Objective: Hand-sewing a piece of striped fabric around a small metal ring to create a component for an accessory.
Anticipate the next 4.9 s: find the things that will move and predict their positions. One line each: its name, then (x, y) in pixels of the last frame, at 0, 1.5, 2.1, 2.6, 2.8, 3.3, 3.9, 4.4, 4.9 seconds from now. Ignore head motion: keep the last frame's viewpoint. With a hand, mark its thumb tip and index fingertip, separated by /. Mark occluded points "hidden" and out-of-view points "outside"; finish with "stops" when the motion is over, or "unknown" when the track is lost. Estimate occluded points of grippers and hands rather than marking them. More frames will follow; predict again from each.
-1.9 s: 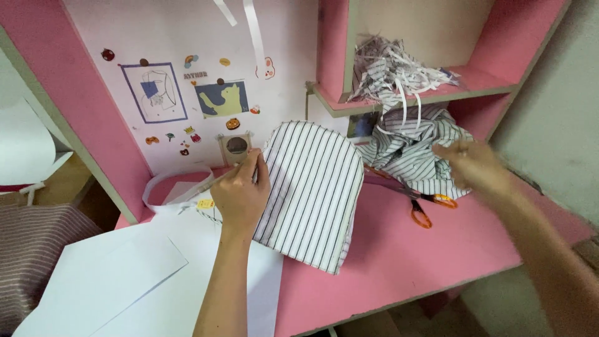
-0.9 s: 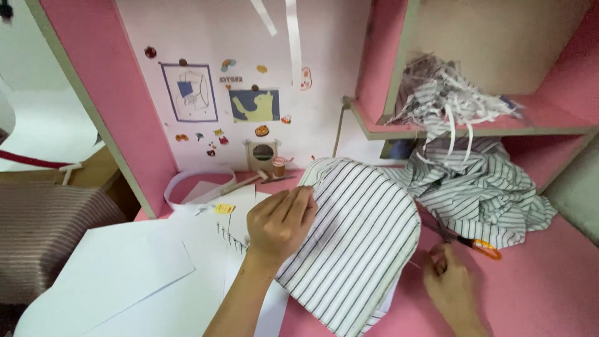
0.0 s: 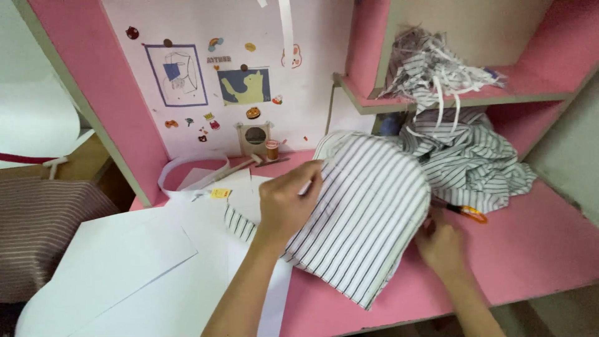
striped fabric piece with rounded flaps: (351, 213) (341, 211) (335, 122) (359, 125) (358, 127) (342, 141) (348, 162) (360, 171) (370, 184)
sewing needle with thread: (423, 225) (319, 128) hidden hidden hidden (363, 112) (370, 117) (382, 153) (345, 219)
left hand: (317, 170)/(321, 167) (303, 170)/(304, 152) (332, 108)/(336, 96) (369, 132)/(379, 117) (379, 122)/(367, 97) (363, 141)/(358, 87) (346, 151)/(339, 141) (335, 138)/(341, 137) (337, 134)/(342, 135)
right hand: (423, 228)/(424, 221) (317, 124)/(326, 146) (353, 75)/(380, 93) (378, 81)/(400, 96) (376, 95)/(395, 105) (367, 104)/(369, 123) (373, 110)/(389, 125) (377, 157)/(407, 168) (347, 226)/(357, 223)

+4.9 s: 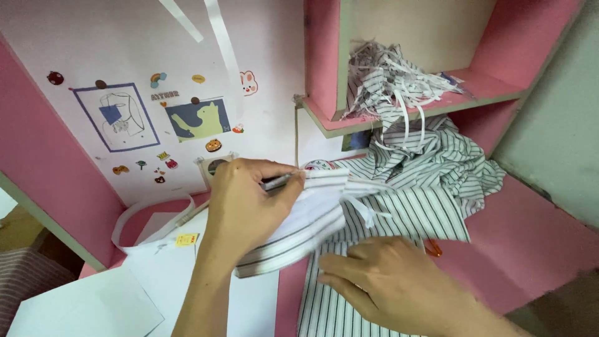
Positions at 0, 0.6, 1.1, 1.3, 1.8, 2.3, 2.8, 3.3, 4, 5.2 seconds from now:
striped fabric piece with rounded flaps: (342, 229) (356, 237) (370, 265) (371, 268) (369, 261) (372, 270) (369, 267) (363, 266) (356, 254) (360, 262)
sewing needle with thread: (320, 271) (333, 236) (345, 203) (358, 204) (369, 212) (380, 231) (370, 223) (344, 203) (335, 191) (334, 203)
left hand: (297, 177)/(304, 175) (307, 174)/(309, 170) (338, 208)/(344, 201) (346, 209)/(349, 203) (341, 199)/(355, 202) (356, 214)/(363, 227) (348, 211)/(359, 223) (312, 211)/(327, 197) (309, 196)/(313, 188) (331, 207)/(342, 204)
right hand: (323, 281)/(334, 275) (437, 226)/(416, 190) (364, 208)/(348, 187) (374, 212)/(363, 199) (372, 221)/(365, 213) (389, 240)/(377, 237) (379, 228)/(368, 226) (347, 207)/(337, 196) (342, 194)/(334, 185) (344, 205)/(335, 203)

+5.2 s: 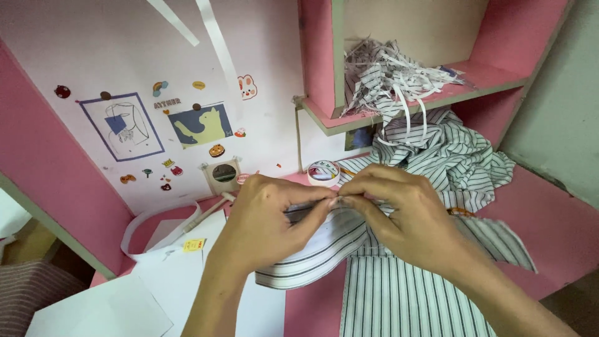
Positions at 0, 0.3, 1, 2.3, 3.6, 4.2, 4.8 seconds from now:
striped fabric piece with rounded flaps: (365, 255) (367, 254) (372, 264) (378, 235) (377, 245) (380, 266) (386, 274)
sewing needle with thread: (335, 198) (347, 191) (343, 204) (343, 185) (363, 217) (377, 221) (367, 245)
left hand: (332, 201)/(343, 197) (309, 200)/(320, 183) (338, 214)/(344, 196) (339, 188)/(341, 183) (350, 205)/(355, 202) (362, 224)/(366, 215) (354, 224)/(347, 231)
right hand: (346, 199)/(336, 197) (354, 194)/(345, 193) (348, 205)/(344, 209) (382, 178)/(371, 170) (367, 223)/(357, 218) (379, 225)/(377, 219) (369, 250)/(379, 254)

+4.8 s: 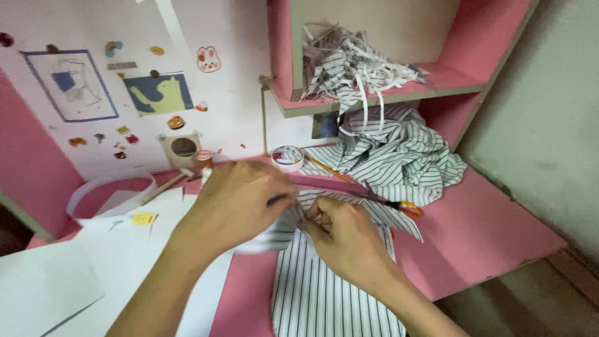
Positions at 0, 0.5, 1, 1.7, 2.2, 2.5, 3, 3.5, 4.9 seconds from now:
striped fabric piece with rounded flaps: (314, 248) (293, 257) (205, 237) (246, 232) (277, 228) (289, 241) (290, 257) (286, 263) (299, 246)
sewing needle with thread: (301, 221) (245, 193) (227, 142) (253, 175) (500, 27) (584, 48) outside (320, 214) (336, 188)
left hand: (287, 198)/(282, 206) (204, 197)/(207, 197) (228, 198)/(224, 135) (229, 174)/(236, 162) (276, 197)/(284, 172) (304, 205)/(304, 191) (321, 232)/(296, 228) (301, 224)/(318, 216) (319, 196)/(332, 189)
right hand: (303, 225)/(312, 230) (244, 191)/(250, 190) (230, 130)/(245, 136) (253, 177)/(265, 174) (494, 28)/(534, 50) (555, 63)/(589, 76) outside (323, 220)/(318, 223) (345, 193)/(334, 184)

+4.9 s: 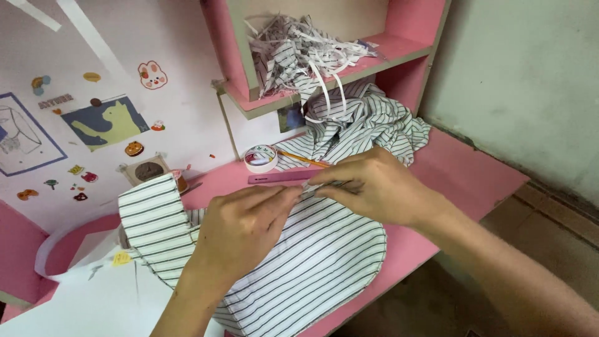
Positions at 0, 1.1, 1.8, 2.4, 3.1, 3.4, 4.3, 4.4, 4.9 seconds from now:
striped fabric piece with rounded flaps: (285, 253) (290, 233) (282, 241) (279, 244) (269, 260) (272, 260) (274, 263) (267, 262) (268, 273)
sewing needle with thread: (310, 186) (354, 170) (325, 191) (320, 196) (304, 199) (312, 191) (285, 200) (289, 179) (351, 151)
left hand: (294, 198)/(306, 189) (302, 206)/(307, 191) (307, 207)/(313, 195) (304, 205)/(311, 198) (287, 197)/(298, 199) (291, 203)/(303, 202) (272, 211)/(283, 205) (267, 208)/(276, 203) (279, 222)/(288, 218)
right hand: (319, 189)/(306, 183) (354, 204)/(353, 174) (344, 190)/(328, 191) (358, 191)/(337, 201) (313, 191)/(311, 202) (318, 188)/(313, 197) (291, 201)/(280, 205) (296, 191)/(283, 184) (359, 139)/(354, 133)

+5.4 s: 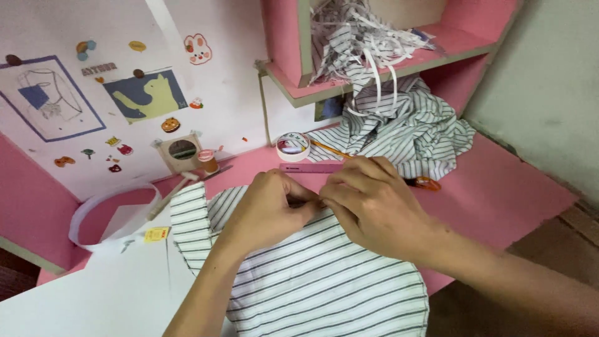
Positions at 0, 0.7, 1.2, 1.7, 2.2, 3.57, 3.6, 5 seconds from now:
striped fabric piece with rounded flaps: (309, 270) (262, 205) (237, 210) (274, 196) (292, 196) (289, 189) stops
sewing needle with thread: (321, 197) (321, 88) (418, 42) (329, 85) (282, 152) (281, 125) (281, 126) (279, 132)
left hand: (316, 208)/(294, 224) (232, 152)/(230, 169) (199, 153)/(206, 161) (245, 148)/(246, 153) (282, 158)/(272, 140) (272, 144)/(269, 136) (273, 144)/(270, 137) (269, 144)/(265, 132)
right hand: (332, 197)/(324, 195) (322, 91)/(321, 96) (422, 46)/(422, 41) (327, 100)/(336, 93) (290, 150)/(281, 151) (290, 128)/(284, 128) (291, 130)/(284, 129) (294, 136)/(280, 135)

